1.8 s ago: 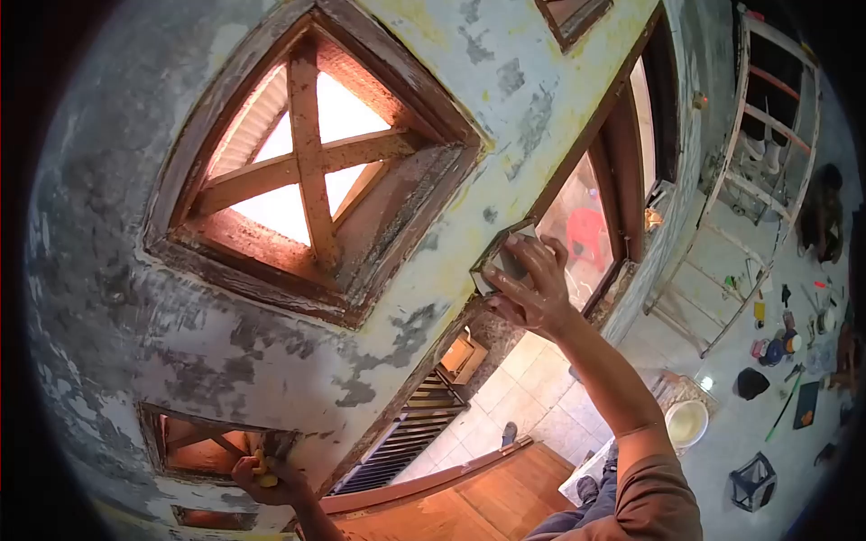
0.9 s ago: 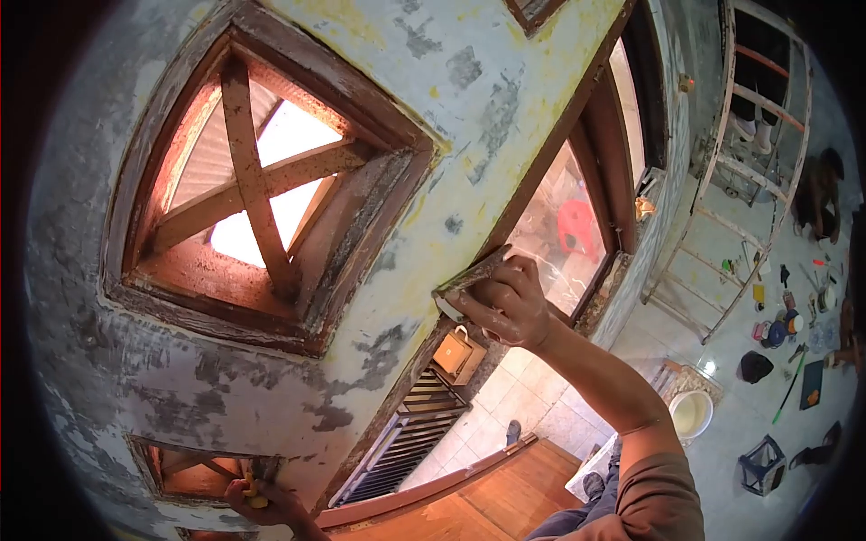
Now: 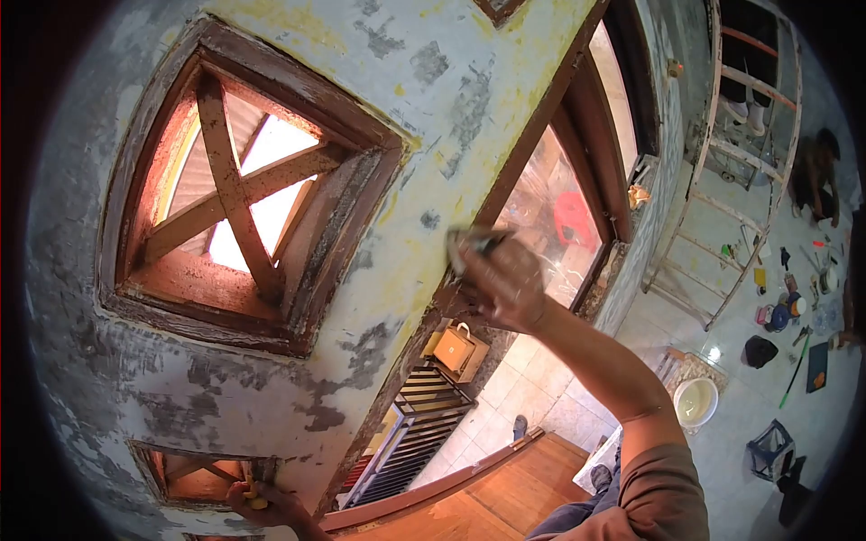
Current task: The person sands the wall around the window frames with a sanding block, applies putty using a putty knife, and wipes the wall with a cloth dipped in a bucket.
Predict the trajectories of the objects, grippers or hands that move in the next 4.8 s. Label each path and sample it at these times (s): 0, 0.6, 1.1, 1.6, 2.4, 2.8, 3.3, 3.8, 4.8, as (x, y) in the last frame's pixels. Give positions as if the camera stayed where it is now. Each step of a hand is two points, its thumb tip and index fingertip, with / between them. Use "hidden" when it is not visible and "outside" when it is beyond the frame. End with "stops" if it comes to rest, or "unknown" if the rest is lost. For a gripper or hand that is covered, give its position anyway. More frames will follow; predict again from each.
folded gray sandpaper: (472, 249) (448, 287) (445, 292) (445, 293) (472, 257) (453, 288) (450, 288) (443, 288) (444, 245)
right hand: (465, 279)/(457, 252) (466, 306)/(443, 287) (457, 299)/(443, 279) (464, 301)/(440, 292) (468, 276)/(460, 246) (455, 315)/(440, 289) (459, 308)/(433, 291) (462, 304)/(432, 295) (455, 283)/(432, 246)

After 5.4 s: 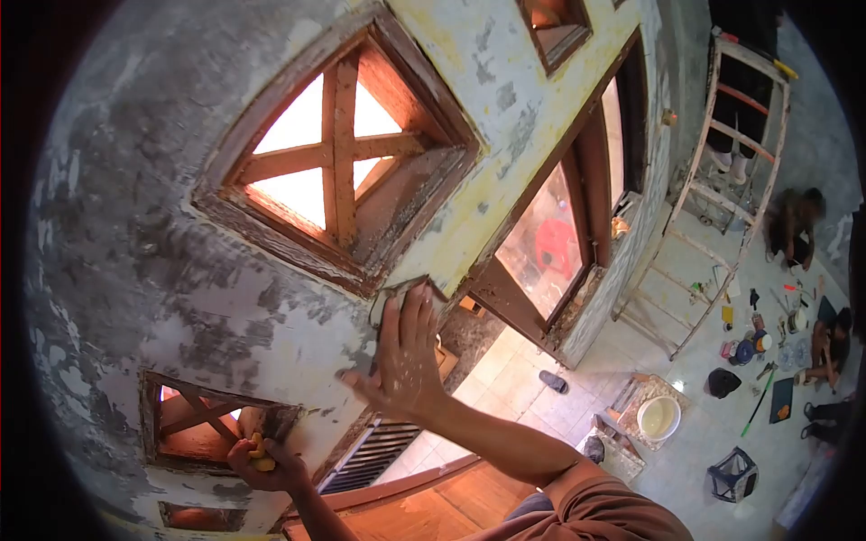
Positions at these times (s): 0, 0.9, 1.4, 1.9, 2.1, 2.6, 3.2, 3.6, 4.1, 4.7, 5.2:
folded gray sandpaper: (405, 298) (471, 172) (451, 218) (461, 206) (481, 169) (461, 220) (483, 183) (498, 149) (500, 183) (408, 308) (463, 200)
right hand: (348, 356)/(409, 278) (397, 227)/(479, 162) (377, 272)/(464, 192) (370, 267)/(464, 195) (385, 236)/(478, 166) (379, 275)/(467, 204) (393, 237)/(479, 168) (407, 202)/(496, 144) (417, 201)/(505, 166) (333, 370)/(400, 298) (375, 252)/(466, 185)

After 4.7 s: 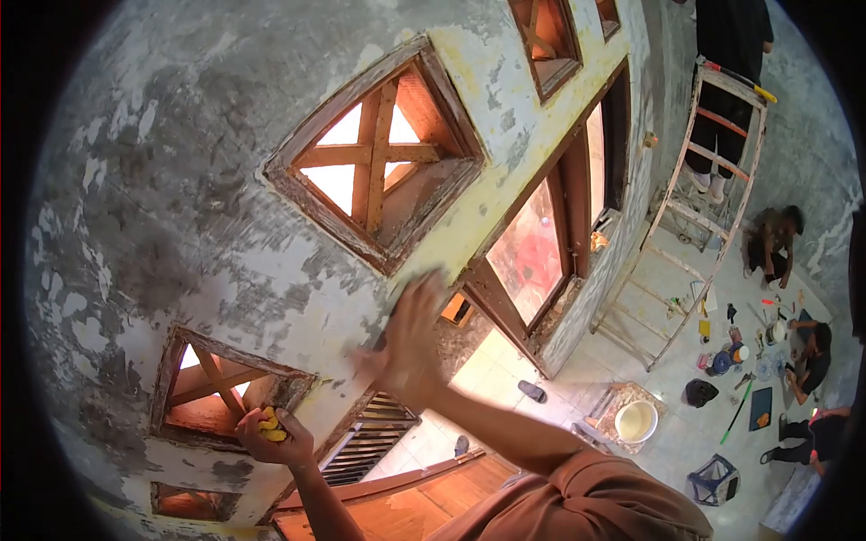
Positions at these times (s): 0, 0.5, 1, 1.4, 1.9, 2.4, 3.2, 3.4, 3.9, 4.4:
folded gray sandpaper: (422, 285) (472, 200) (415, 276) (502, 184) (473, 217) (448, 242) (455, 225) (502, 169) (444, 354) (460, 409)
yellow-handled putty knife: (272, 425) (270, 425) (270, 424) (272, 425) (272, 426) (273, 424) (271, 428) (271, 435) (266, 459) (406, 483)
left hand: (274, 410)/(258, 410) (272, 408)/(258, 410) (276, 410)/(261, 411) (276, 409)/(261, 412) (275, 410)/(260, 411) (277, 411)/(261, 412) (275, 413)/(259, 414) (274, 419)/(257, 418) (266, 444)/(257, 444) (411, 469)/(411, 466)
right hand: (353, 339)/(416, 277) (398, 238)/(473, 189) (342, 333)/(409, 265) (446, 185)/(511, 171) (400, 254)/(471, 204) (382, 304)/(443, 238) (400, 256)/(467, 208) (470, 167)/(512, 158) (445, 370)/(449, 341) (658, 480)/(664, 476)

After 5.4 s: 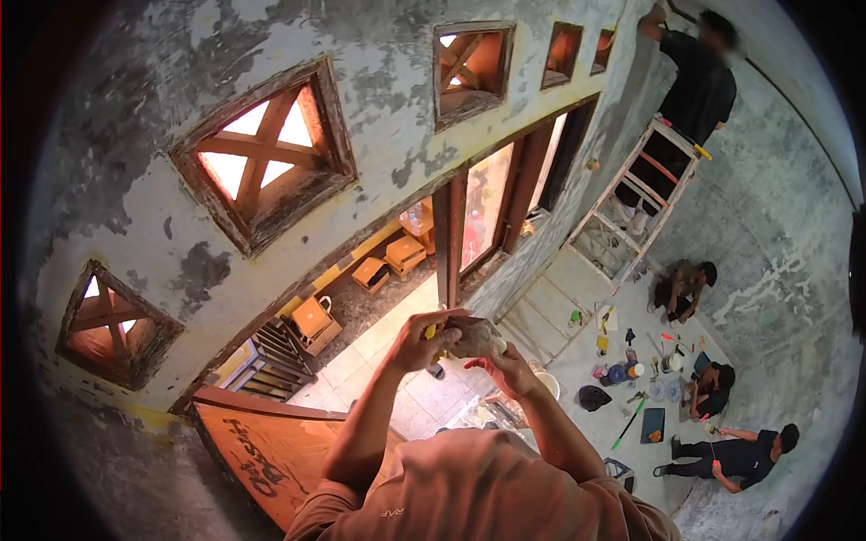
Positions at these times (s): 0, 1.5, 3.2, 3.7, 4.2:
folded gray sandpaper: (475, 338) (478, 288) (506, 139) (504, 133) (493, 135)
yellow-handled putty knife: (432, 331) (456, 337) hidden hidden hidden
left hand: (455, 338)/(467, 319) (475, 317)/(465, 321) (230, 297)/(235, 289) (248, 272)/(238, 270) (224, 310)/(230, 302)
right hand: (488, 349)/(468, 339) (505, 288)/(498, 272) (475, 133)/(506, 137) (468, 129)/(510, 131) (447, 130)/(496, 134)

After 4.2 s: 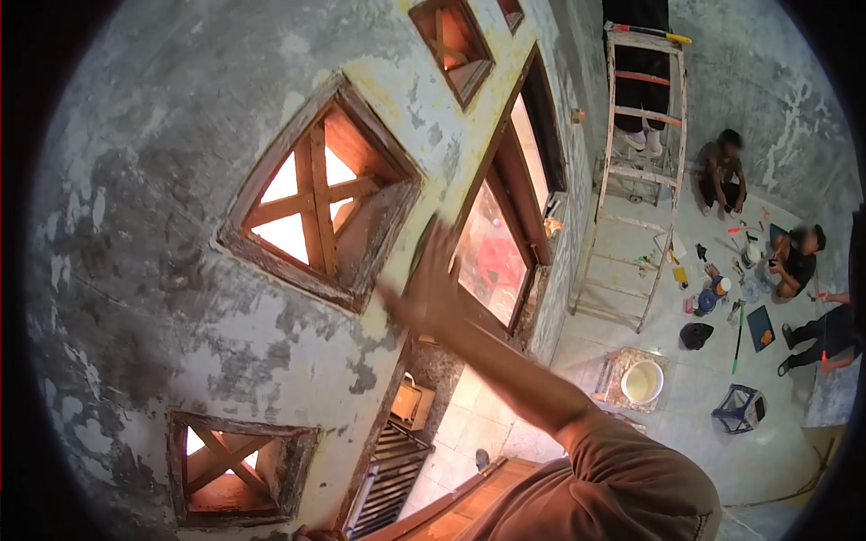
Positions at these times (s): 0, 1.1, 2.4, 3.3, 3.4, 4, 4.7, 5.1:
folded gray sandpaper: (436, 239) (391, 307) (408, 325) (401, 331) (408, 296) (407, 299) (404, 318) (390, 342)
right hand: (375, 284)/(441, 230) (349, 374)/(388, 295) (384, 350)/(420, 307) (411, 351)/(410, 320) (418, 334)/(422, 298) (420, 330)/(423, 293) (419, 341)/(424, 308) (411, 353)/(414, 319)

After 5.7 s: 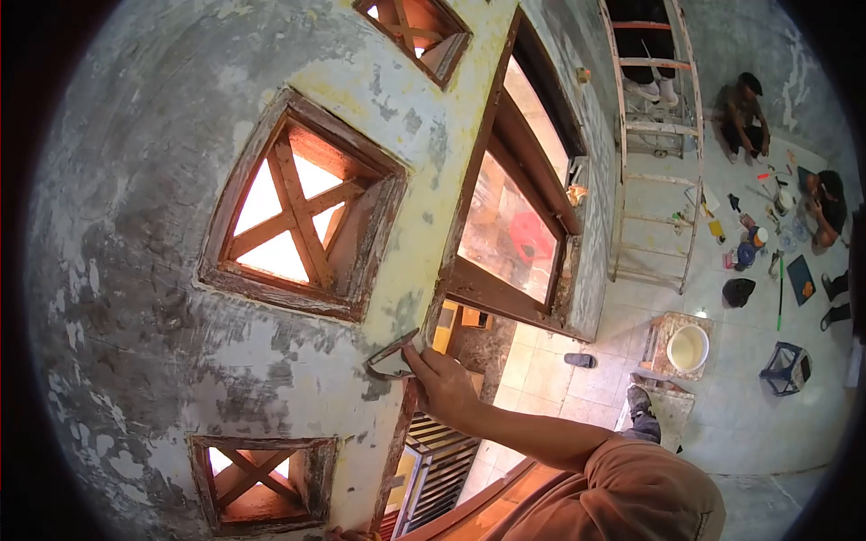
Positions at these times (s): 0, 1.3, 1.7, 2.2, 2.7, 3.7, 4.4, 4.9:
folded gray sandpaper: (392, 360) (377, 333) (615, 372) (710, 413) (731, 445) (650, 352) (431, 274) (441, 289)
yellow-handled putty knife: hidden hidden outside (523, 384) (501, 347) (530, 416) (473, 535) (379, 522)
left hand: (336, 532)/(341, 528) (335, 533)/(338, 525) outside/(349, 533) (545, 362)/(519, 324) (531, 333)/(513, 306) (544, 402)/(538, 386) (465, 519)/(456, 514) (370, 506)/(341, 498)
right hand: (414, 377)/(405, 344) (407, 350)/(392, 315) (618, 388)/(622, 388) (705, 422)/(708, 425) (726, 450)/(724, 455) (650, 359)/(657, 364) (452, 294)/(430, 272) (444, 315)/(440, 286)

